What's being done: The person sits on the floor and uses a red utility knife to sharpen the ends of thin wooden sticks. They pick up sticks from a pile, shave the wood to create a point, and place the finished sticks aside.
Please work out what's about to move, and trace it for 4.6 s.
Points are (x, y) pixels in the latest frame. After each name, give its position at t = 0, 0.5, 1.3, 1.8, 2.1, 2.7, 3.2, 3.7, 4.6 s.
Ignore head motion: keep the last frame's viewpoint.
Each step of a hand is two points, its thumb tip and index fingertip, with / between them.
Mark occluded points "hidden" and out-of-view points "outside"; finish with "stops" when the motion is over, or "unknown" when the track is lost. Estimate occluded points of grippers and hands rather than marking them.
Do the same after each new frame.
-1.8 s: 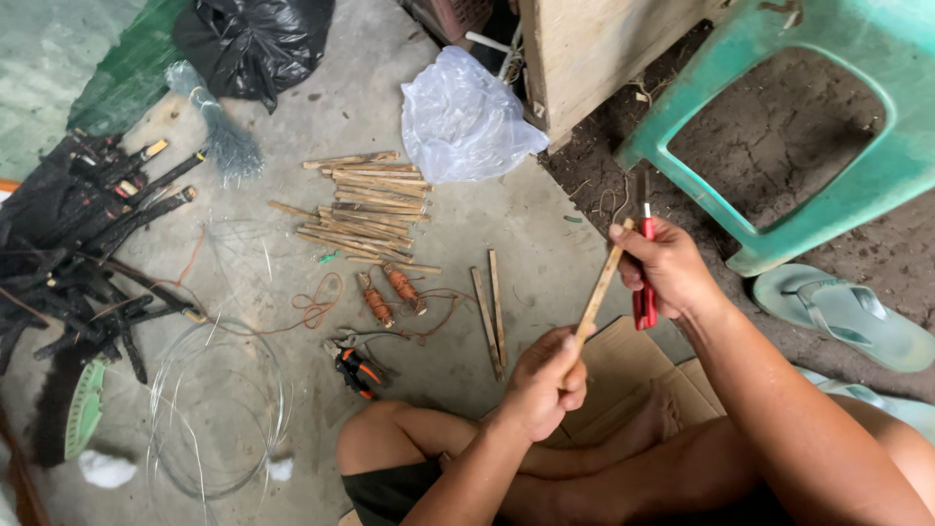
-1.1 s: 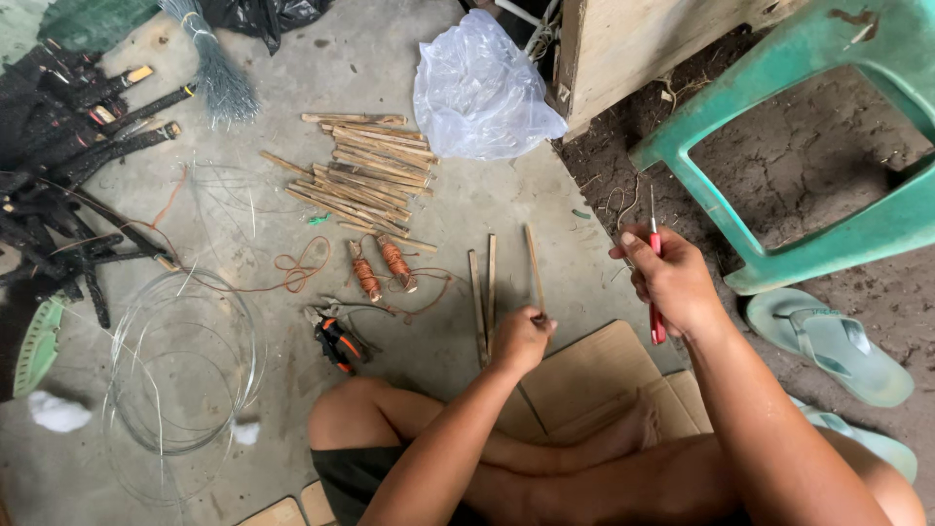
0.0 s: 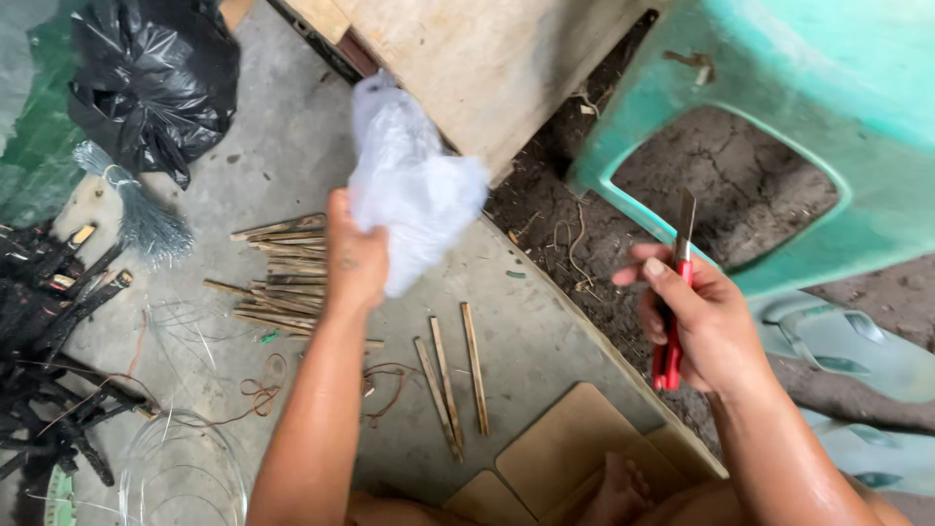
red utility knife: (676, 300) (700, 297) (665, 322) (652, 331) (609, 351) (558, 338) (599, 324) (550, 362) (540, 352)
white plastic bag: (409, 183) (553, 194) (553, 272) stops
thin wooden stick: (446, 380) (446, 380) (446, 380) (446, 380) (461, 362) (471, 396) (551, 403) (497, 355) (487, 368)
left hand: (384, 238)/(368, 191) (575, 243)/(555, 208) (492, 237)/(480, 226) (494, 377)/(474, 371) (491, 353)/(491, 349) (494, 352)/(504, 324) (549, 385)/(554, 347) (510, 361)/(519, 340) (506, 382)/(513, 348)
right hand: (654, 267)/(637, 255) (675, 259)/(661, 248) (647, 303)/(647, 288) (644, 304)/(629, 294) (592, 329)/(585, 335) (550, 345)/(552, 329) (567, 312)/(566, 317) (543, 371)/(554, 356) (528, 364)/(550, 353)

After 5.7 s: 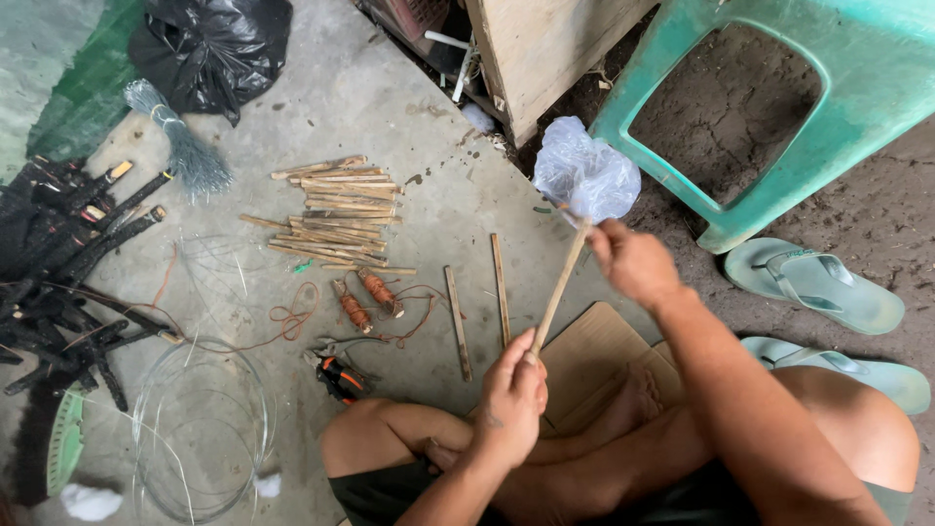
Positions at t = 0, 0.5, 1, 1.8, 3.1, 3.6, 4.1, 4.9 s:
red utility knife: (596, 238) (544, 310) (605, 230) (542, 303) (558, 290) (578, 259) (602, 228) (640, 218)
thin wooden stick: (560, 289) (524, 259) (568, 300) (525, 260) (539, 232) (550, 253) (536, 252) (566, 283)
left hand: (534, 363)/(543, 335) (517, 325)/(526, 307) (536, 378)/(540, 344) (509, 332)/(517, 308) (522, 292)/(537, 283) (529, 314)/(543, 296) (520, 312)/(524, 292) (531, 338)/(533, 315)
right hand: (584, 236)/(595, 243) (537, 316)/(551, 307) (596, 230)/(607, 234) (532, 312)/(551, 305) (551, 299)/(572, 296) (563, 267)/(578, 266) (593, 230)/(606, 243) (622, 208)/(627, 228)

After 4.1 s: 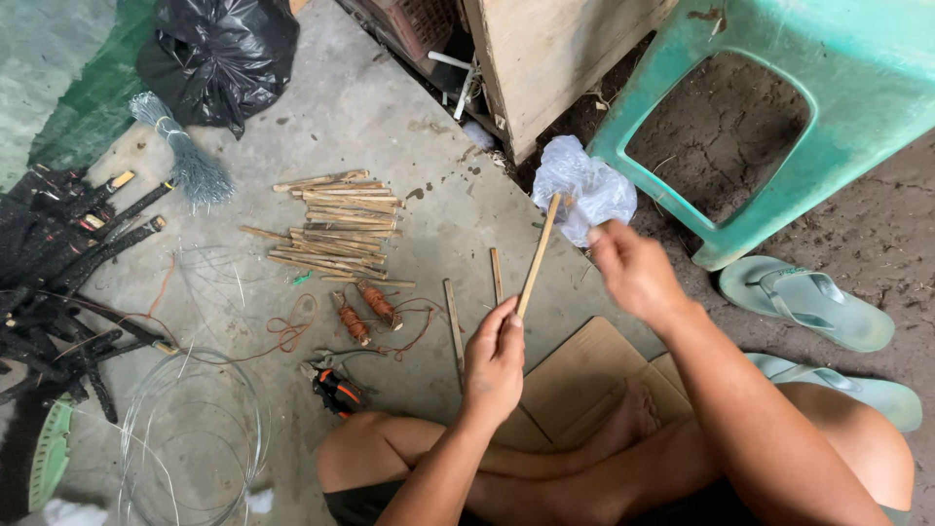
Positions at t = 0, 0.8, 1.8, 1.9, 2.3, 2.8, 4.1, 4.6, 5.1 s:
red utility knife: (602, 238) (638, 229) (594, 259) (597, 255) (633, 251) (582, 320) (558, 294) (583, 262) (583, 256)
thin wooden stick: (536, 260) (565, 291) (556, 274) (558, 282) (567, 281) (495, 241) (536, 262) (544, 287) (526, 285)
left hand: (519, 319)/(523, 300) (529, 344)/(531, 322) (553, 330)/(552, 296) (554, 335)/(553, 300) (551, 334)/(555, 304) (540, 282)/(539, 256) (518, 305)/(535, 279) (528, 329)/(541, 298) (510, 321)/(527, 291)
right hand: (593, 240)/(605, 253) (621, 220)/(626, 239) (576, 268)/(595, 267) (584, 262)/(602, 263) (626, 227)/(608, 231) (567, 297)/(567, 299) (549, 302)/(563, 294) (570, 266)/(585, 267) (577, 265)/(583, 269)

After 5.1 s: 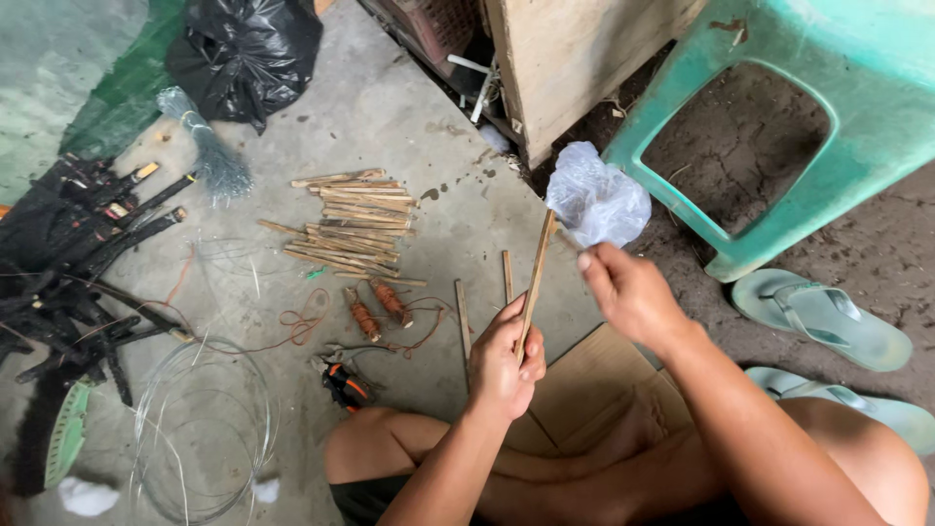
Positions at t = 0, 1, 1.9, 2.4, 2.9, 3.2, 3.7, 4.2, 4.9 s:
red utility knife: (590, 259) (618, 240) (634, 241) (563, 312) (600, 256) (606, 249) (553, 328) (590, 270) (562, 310)
thin wooden stick: (533, 286) (568, 272) (658, 274) (544, 271) (616, 278) (580, 273) (553, 262) (613, 273) (579, 258)
left hand: (516, 322)/(534, 292) (527, 333)/(544, 301) (551, 355)/(570, 327) (521, 308)/(538, 278) (539, 336)/(557, 308) (524, 316)/(545, 298) (511, 304)/(533, 286) (536, 326)/(561, 315) (523, 306)/(539, 288)
right hand: (584, 267)/(591, 271) (609, 235)/(614, 247) (625, 234)/(634, 245) (560, 319)/(564, 309) (595, 259)/(605, 265) (602, 250)/(606, 263) (546, 336)/(554, 326) (586, 276)/(597, 279) (559, 318)/(568, 311)

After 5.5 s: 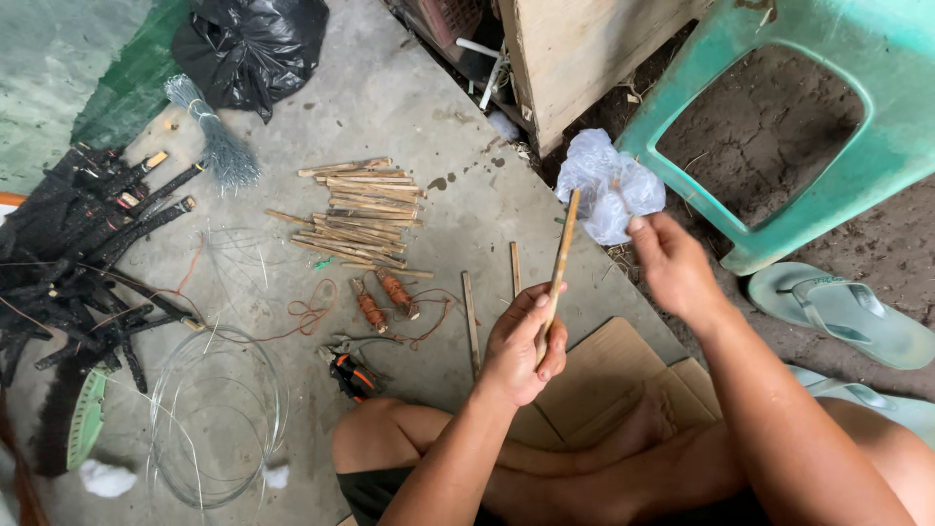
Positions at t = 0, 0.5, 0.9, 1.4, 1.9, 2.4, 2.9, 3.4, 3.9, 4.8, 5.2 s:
red utility knife: (637, 222) (564, 314) (589, 273) (613, 244) (680, 217) (628, 251) (630, 250) (621, 265) (640, 259) (663, 259) (649, 262)
thin wooden stick: (558, 272) (539, 277) (578, 275) (582, 277) (570, 303) (475, 302) (476, 291) (476, 291) (476, 291) (502, 306) (503, 300)
thin wooden stick: (470, 326) (470, 326) (470, 326) (470, 326) (470, 326) (470, 326) (467, 329) (550, 273) (581, 268) (589, 269) (578, 269)
left hand: (541, 298)/(562, 289) (523, 292)/(547, 268) (537, 305)/(559, 284) (535, 295)/(554, 272) (556, 329)/(573, 318) (517, 328)/(512, 328) (488, 353)/(470, 353) (557, 315)/(563, 310) (617, 343)/(619, 333) (513, 338)/(508, 338) (516, 335)/(507, 327)
right hand: (635, 224)/(638, 241) (559, 322)/(562, 307) (583, 280)/(589, 272) (612, 247)/(614, 256) (672, 210)/(668, 230) (627, 250)/(632, 271) (626, 253)/(632, 269) (591, 259)/(587, 249) (603, 255)/(605, 251) (636, 243)/(640, 244) (621, 248)/(627, 249)

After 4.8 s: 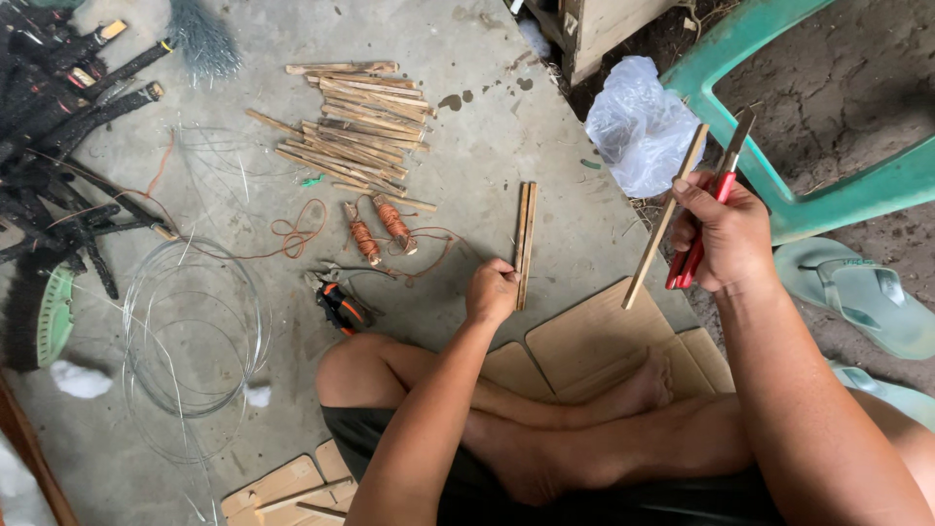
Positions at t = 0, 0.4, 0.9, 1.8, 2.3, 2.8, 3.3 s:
red utility knife: (711, 205) (694, 207) (689, 210) (674, 212) (635, 198) (598, 228) (711, 136)
thin wooden stick: (527, 245) (527, 245) (542, 231) (544, 237) (577, 208) stops
thin wooden stick: (520, 241) (522, 235) (528, 231) (533, 234) (563, 208) stops
thin wooden stick: (665, 216) (654, 217) (659, 223) (649, 230) (652, 173) (642, 165) (728, 228)
left hand: (516, 271)/(511, 271) (521, 269)/(511, 260) (519, 268)/(514, 250) (545, 264)/(528, 246) (580, 230)/(594, 206) (561, 223)/(572, 193) (575, 277)/(591, 241)
right hand: (684, 182)/(687, 184) (665, 187)/(670, 189) (659, 197)/(658, 195) (646, 197)/(646, 197) (617, 192)/(627, 202) (592, 236)/(611, 235) (702, 136)/(699, 158)

